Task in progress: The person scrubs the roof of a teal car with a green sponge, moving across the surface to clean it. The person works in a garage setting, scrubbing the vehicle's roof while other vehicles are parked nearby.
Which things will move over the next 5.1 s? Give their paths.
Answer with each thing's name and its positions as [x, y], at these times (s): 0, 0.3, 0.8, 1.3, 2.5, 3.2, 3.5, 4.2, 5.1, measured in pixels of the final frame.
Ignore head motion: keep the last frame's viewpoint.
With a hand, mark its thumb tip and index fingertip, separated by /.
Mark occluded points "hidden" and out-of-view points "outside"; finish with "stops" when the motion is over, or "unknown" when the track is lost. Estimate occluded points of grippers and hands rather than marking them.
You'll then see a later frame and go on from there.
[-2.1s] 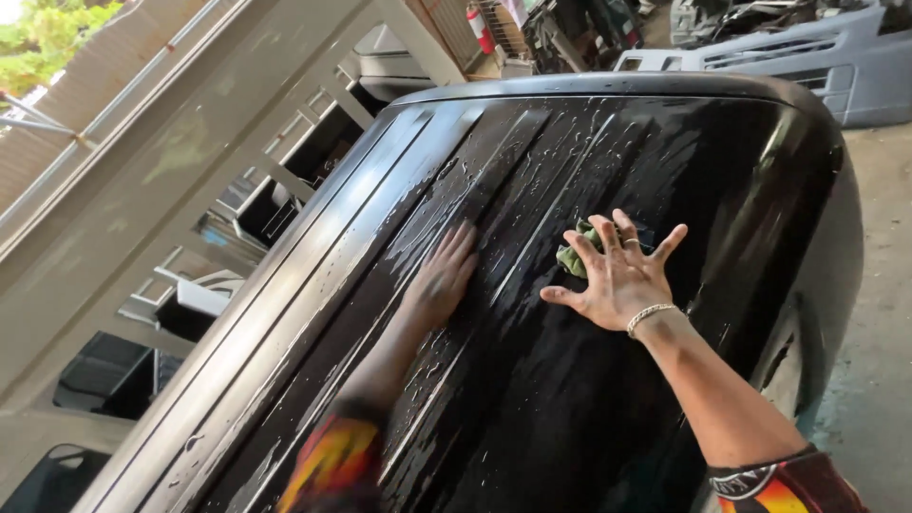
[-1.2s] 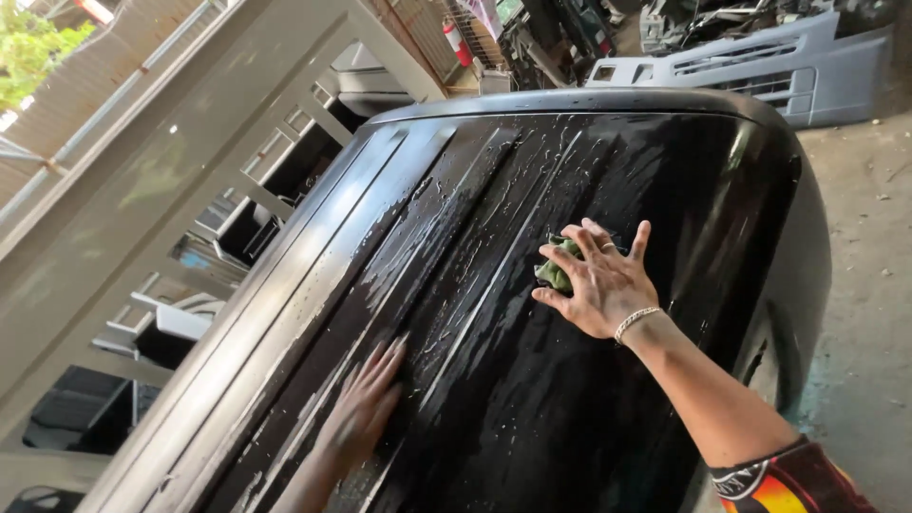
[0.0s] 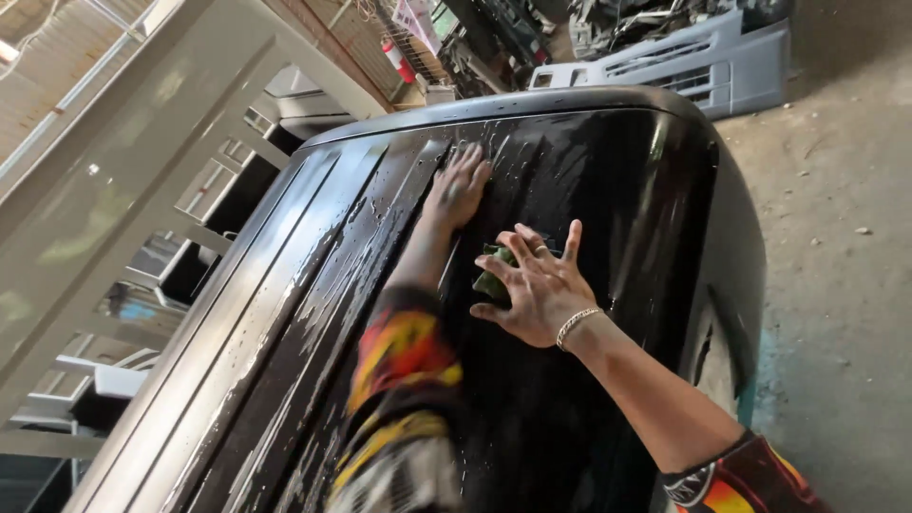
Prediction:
green sponge: [497, 274] [496, 284] [536, 232] [535, 237] [447, 370] [446, 360] [461, 355] [487, 323] [477, 350]
dark sandpaper piece: hidden hidden hidden hidden [338, 342] hidden hidden hidden outside
left hand: [482, 173]/[478, 153] [424, 376]/[415, 324] [519, 181]/[503, 154] [420, 503]/[406, 434] [376, 373]/[359, 329] [332, 440]/[295, 392] outside/[248, 491] outside outside
right hand: [470, 309]/[483, 266] [486, 304]/[482, 274] [528, 255]/[521, 215] [529, 258]/[524, 219] [418, 402]/[432, 346] [418, 398]/[437, 344] [434, 388]/[449, 338] [468, 337]/[466, 304] [440, 385]/[468, 330]

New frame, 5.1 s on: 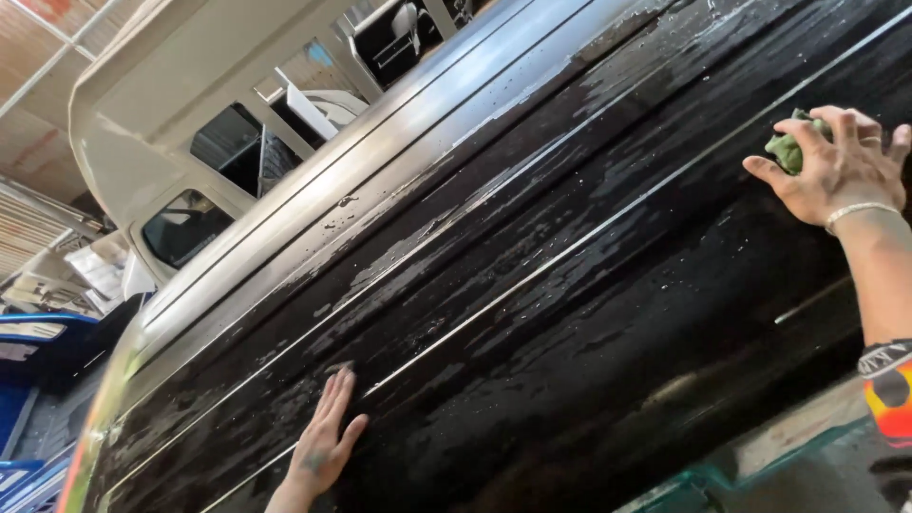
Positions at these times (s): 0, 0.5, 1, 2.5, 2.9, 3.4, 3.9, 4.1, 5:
green sponge: [794, 147] hidden hidden hidden [183, 402] [191, 401] [195, 396] [196, 396] [221, 385]
left hand: [379, 407]/[365, 364] [569, 202]/[552, 167] [363, 292]/[358, 283] [166, 406]/[137, 402] [140, 418]/[122, 413] [108, 441]/[113, 420] [64, 454]/[62, 450] [122, 438]/[119, 418] [99, 480]/[79, 468]

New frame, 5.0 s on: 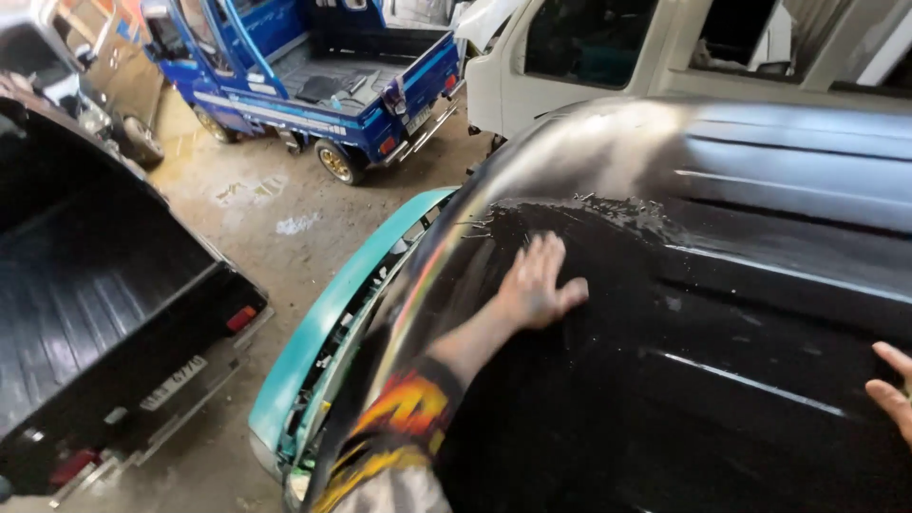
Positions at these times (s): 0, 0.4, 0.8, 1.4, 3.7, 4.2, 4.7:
green sponge: outside outside [911, 386] [900, 384] hidden outside outside
left hand: [583, 290]/[558, 242] [549, 236]/[517, 208] [541, 225]/[513, 203] [668, 285]/[640, 229] outside/[411, 510] outside outside
right hand: [870, 377]/[876, 340] [876, 392]/[884, 356] [859, 387]/[870, 347] [845, 378]/[858, 341] [838, 487]/[808, 474] outside outside

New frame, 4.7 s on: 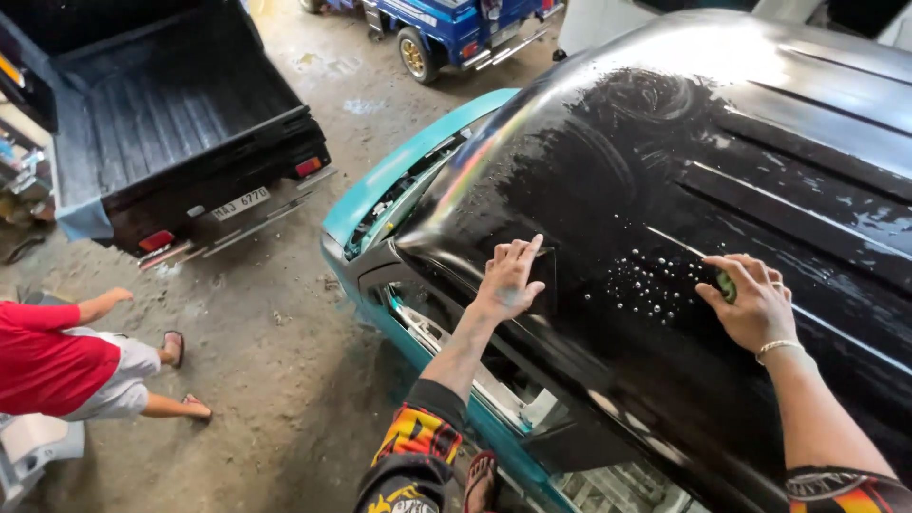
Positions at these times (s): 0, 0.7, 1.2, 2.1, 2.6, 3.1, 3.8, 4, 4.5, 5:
dark sandpaper piece: [539, 275] [456, 214] hidden hidden hidden hidden hidden hidden hidden hidden
left hand: [544, 286]/[538, 236] [469, 231]/[474, 212] [639, 355]/[635, 315] [740, 425]/[744, 383] [678, 342]/[710, 328] [549, 280]/[582, 265] [484, 256]/[474, 255] [671, 392]/[626, 352] [600, 345]/[551, 326] [584, 340]/[539, 322]

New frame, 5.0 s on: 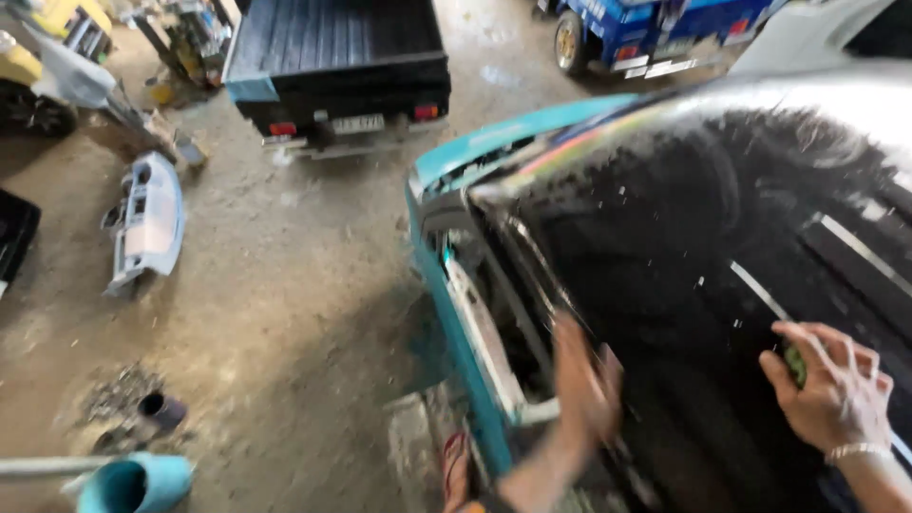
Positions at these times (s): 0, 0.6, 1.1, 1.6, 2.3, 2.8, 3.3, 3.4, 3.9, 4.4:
green sponge: [795, 363] [795, 366] [797, 364] [794, 363] [798, 365] hidden hidden hidden [621, 243] [595, 195]
left hand: [603, 345]/[565, 309] [614, 392]/[569, 357] [604, 382]/[564, 353] [576, 344]/[540, 321] [578, 339]/[542, 316] [511, 230]/[490, 222] [490, 185]/[478, 180] [493, 186]/[481, 183] [490, 180]/[480, 184] [489, 186]/[496, 190]

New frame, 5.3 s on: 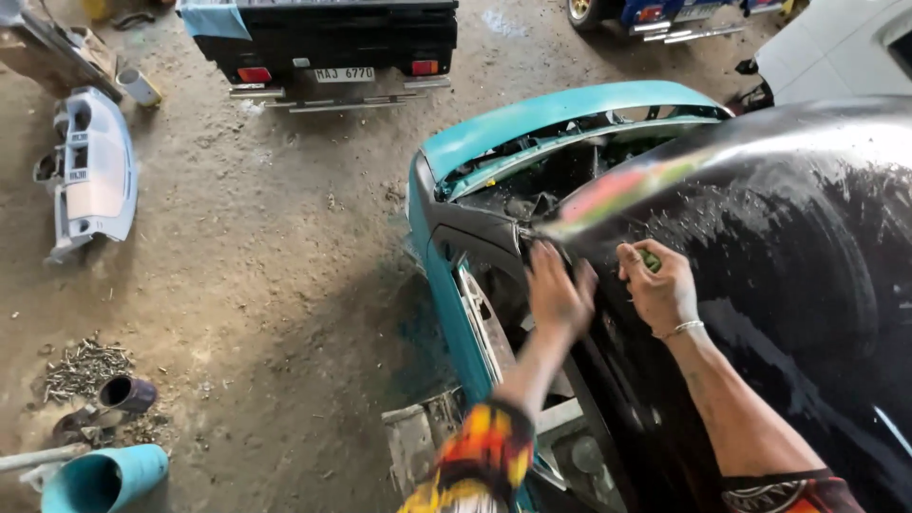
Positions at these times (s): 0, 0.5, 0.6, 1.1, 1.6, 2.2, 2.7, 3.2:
green sponge: [648, 261] [672, 307] [686, 314] outside outside outside stops
left hand: [601, 276]/[557, 250] [630, 326]/[576, 295] [684, 436]/[624, 376] outside outside/[684, 457] outside/[708, 510] [733, 502]/[674, 440] [723, 491]/[635, 428]
right hand: [624, 245]/[618, 266] [649, 278]/[652, 319] [669, 293]/[667, 332] [911, 451]/outside outside outside [910, 418]/outside [910, 427]/outside

